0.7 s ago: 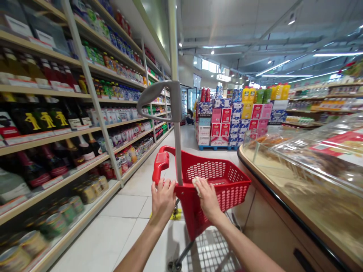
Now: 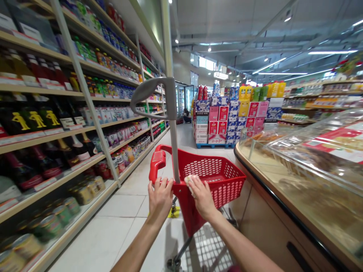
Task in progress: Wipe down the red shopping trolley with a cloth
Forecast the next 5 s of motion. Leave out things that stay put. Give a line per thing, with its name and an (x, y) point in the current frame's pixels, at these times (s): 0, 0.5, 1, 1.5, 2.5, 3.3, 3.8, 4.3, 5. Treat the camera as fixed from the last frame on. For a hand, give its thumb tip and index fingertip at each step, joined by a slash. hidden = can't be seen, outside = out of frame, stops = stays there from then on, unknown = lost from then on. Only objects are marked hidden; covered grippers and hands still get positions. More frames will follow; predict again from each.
red shopping trolley: (197, 183) (199, 183) (198, 181) (199, 180) (198, 179) (199, 178) (196, 176) (191, 177) (187, 177)
white cloth: (190, 181) (201, 180) (190, 179) (196, 179) (184, 172) (193, 179) (197, 178) (201, 182) (211, 176)
left hand: (170, 189)/(174, 181) (173, 189)/(176, 181) (175, 189)/(179, 181) (176, 189)/(180, 181) (178, 189)/(182, 181) (176, 183)/(174, 184) (182, 184)/(179, 186) (188, 185)/(184, 186) (190, 184)/(191, 180)
right hand: (200, 193)/(189, 181) (200, 188)/(192, 177) (196, 189)/(188, 177) (200, 191)/(191, 179) (188, 184)/(179, 178) (197, 191)/(191, 179) (200, 199)/(196, 188) (203, 200)/(199, 189) (213, 186)/(207, 180)

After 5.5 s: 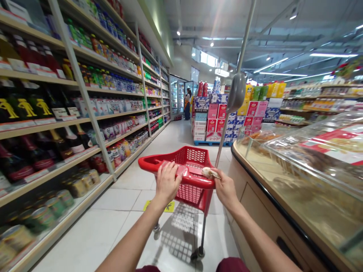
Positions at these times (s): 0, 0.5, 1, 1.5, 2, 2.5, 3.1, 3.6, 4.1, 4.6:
white cloth: (210, 173) (198, 180) (197, 176) (189, 173) (170, 169) (170, 169) (197, 175) (183, 172) (178, 170) (203, 174)
left hand: (180, 174)/(179, 167) (200, 181)/(199, 172) (194, 176)/(195, 170) (191, 174)/(191, 172) (177, 172)/(179, 166) (177, 170)/(179, 165) (193, 179)/(196, 172) (187, 176)/(191, 169) (186, 173)/(190, 168) (195, 176)/(197, 169)
right hand: (217, 178)/(209, 171) (204, 175)/(203, 163) (204, 176)/(203, 164) (207, 180)/(207, 166) (206, 179)/(205, 167) (203, 180)/(202, 168) (204, 176)/(203, 166) (208, 177)/(206, 166) stops

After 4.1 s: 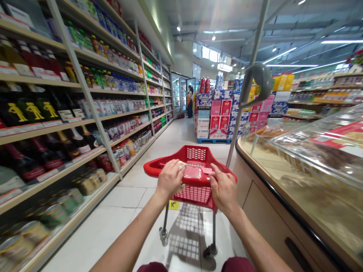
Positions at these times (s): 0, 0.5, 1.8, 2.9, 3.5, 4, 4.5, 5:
white cloth: (181, 168) (207, 173) (203, 170) (193, 170) (191, 170) (203, 172) (182, 166) (165, 168)
left hand: (189, 172)/(193, 166) (198, 175)/(200, 168) (203, 175)/(203, 170) (197, 175)/(201, 169) (188, 172)/(191, 166) (194, 174)/(198, 169) (182, 171)/(185, 164) (174, 166)/(178, 163)
right hand: (214, 177)/(212, 165) (212, 177)/(211, 166) (218, 181)/(215, 167) (226, 178)/(226, 165) (213, 176)/(210, 166) (208, 174)/(205, 164) (213, 175)/(209, 166) (220, 176)/(217, 167)

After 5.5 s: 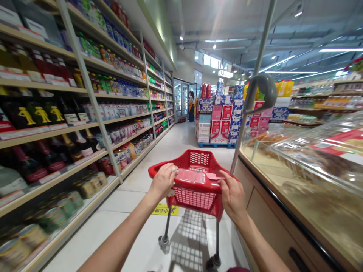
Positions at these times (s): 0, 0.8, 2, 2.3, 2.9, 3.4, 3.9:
red shopping trolley: (193, 181) (194, 181) (191, 180) (192, 180) (191, 184) (184, 187) (184, 188)
white cloth: (173, 173) (181, 175) (189, 174) (173, 176) (186, 194) (191, 193) (218, 196)
left hand: (180, 172)/(182, 169) (187, 174)/(190, 171) (190, 175)/(193, 173) (173, 174)/(173, 179) (188, 197)/(192, 190) (193, 197)/(198, 191) (215, 196)/(220, 193)
right hand: (224, 182)/(220, 172) (225, 182)/(221, 172) (218, 180)/(215, 172) (220, 180)/(217, 173) (220, 175)/(215, 171) (221, 184)/(214, 178) (234, 187)/(226, 177)

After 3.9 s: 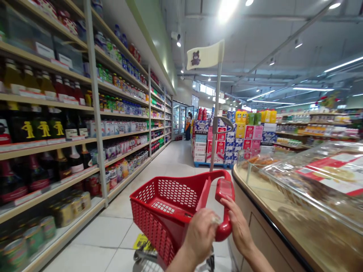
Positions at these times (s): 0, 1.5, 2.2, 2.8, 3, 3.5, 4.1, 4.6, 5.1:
red shopping trolley: (180, 212) (186, 217) (191, 219) (187, 216) (185, 213) (189, 213) (192, 205) (192, 205) (177, 203)
white cloth: (215, 221) (207, 228) (188, 223) (192, 216) (215, 217) (230, 212) (222, 230) (223, 225) (237, 174)
left hand: (212, 221)/(217, 217) (208, 221)/(212, 213) (180, 223)/(184, 219) (186, 206)/(190, 202) (215, 211)/(220, 206) (199, 220)/(199, 211) (229, 232)/(223, 221) (227, 241)/(231, 221) (180, 209)/(182, 200)
right hand: (230, 211)/(222, 200) (248, 210)/(240, 197) (257, 210)/(250, 199) (238, 220)/(233, 202) (216, 231)/(218, 209) (243, 216)/(232, 207) (231, 230)/(226, 219) (221, 232)/(222, 216) (243, 178)/(235, 169)

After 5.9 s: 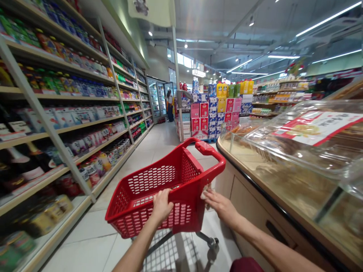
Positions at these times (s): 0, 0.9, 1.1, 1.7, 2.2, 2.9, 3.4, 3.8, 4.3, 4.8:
red shopping trolley: (164, 193) (179, 199) (181, 204) (185, 219) (191, 240) (196, 241) (197, 233) (197, 227) (198, 229) (194, 228)
white cloth: (205, 193) (224, 203) (232, 191) (206, 243) (175, 269) (130, 261) (139, 256) (172, 241) (193, 267) (201, 229)
left hand: (168, 204)/(171, 193) (179, 211)/(183, 198) (180, 215)/(185, 201) (160, 240)/(169, 215) outside/(152, 242) (118, 254)/(130, 262) unknown
right hand: (213, 195)/(204, 192) (234, 208)/(224, 199) (241, 203)/(233, 192) (210, 248)/(200, 238) (178, 269)/(172, 253) (135, 268)/(127, 261) outside (176, 268)/(169, 256) (190, 264)/(184, 258) (207, 254)/(199, 243)

